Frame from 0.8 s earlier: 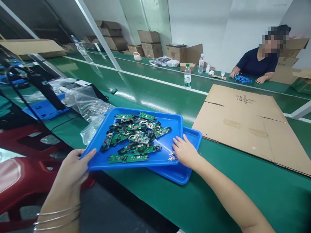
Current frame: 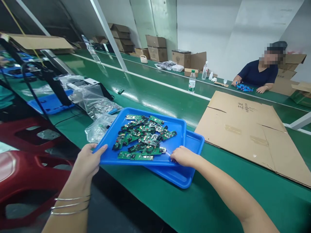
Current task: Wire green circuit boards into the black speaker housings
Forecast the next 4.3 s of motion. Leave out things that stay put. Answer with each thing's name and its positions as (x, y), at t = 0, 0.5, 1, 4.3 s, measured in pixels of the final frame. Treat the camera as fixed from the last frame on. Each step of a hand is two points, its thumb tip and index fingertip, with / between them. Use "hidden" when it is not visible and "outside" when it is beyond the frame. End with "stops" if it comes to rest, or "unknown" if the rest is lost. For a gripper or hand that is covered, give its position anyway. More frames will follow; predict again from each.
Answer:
empty blue plastic tray: (180, 164) (180, 164) (180, 164) (243, 138)
bunch of small pale scraps: (172, 159) (184, 172) (184, 172) (230, 153)
right hand: (176, 159)/(174, 163) (171, 158)/(169, 161) (179, 149)/(178, 151) (260, 167)/(262, 169)

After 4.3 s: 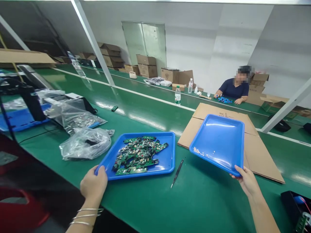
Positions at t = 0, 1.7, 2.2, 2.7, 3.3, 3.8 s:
blue tray of green circuit boards: hidden hidden (137, 156) (137, 156) (128, 155) (119, 153)
empty blue plastic tray: (220, 142) (206, 87) (228, 132) (215, 152) (205, 159) (159, 164)
right hand: (232, 164)/(234, 166) (203, 98)/(204, 99) (242, 144)/(239, 147) (236, 169)/(237, 166) (229, 165)/(228, 167) (178, 143)/(178, 145)

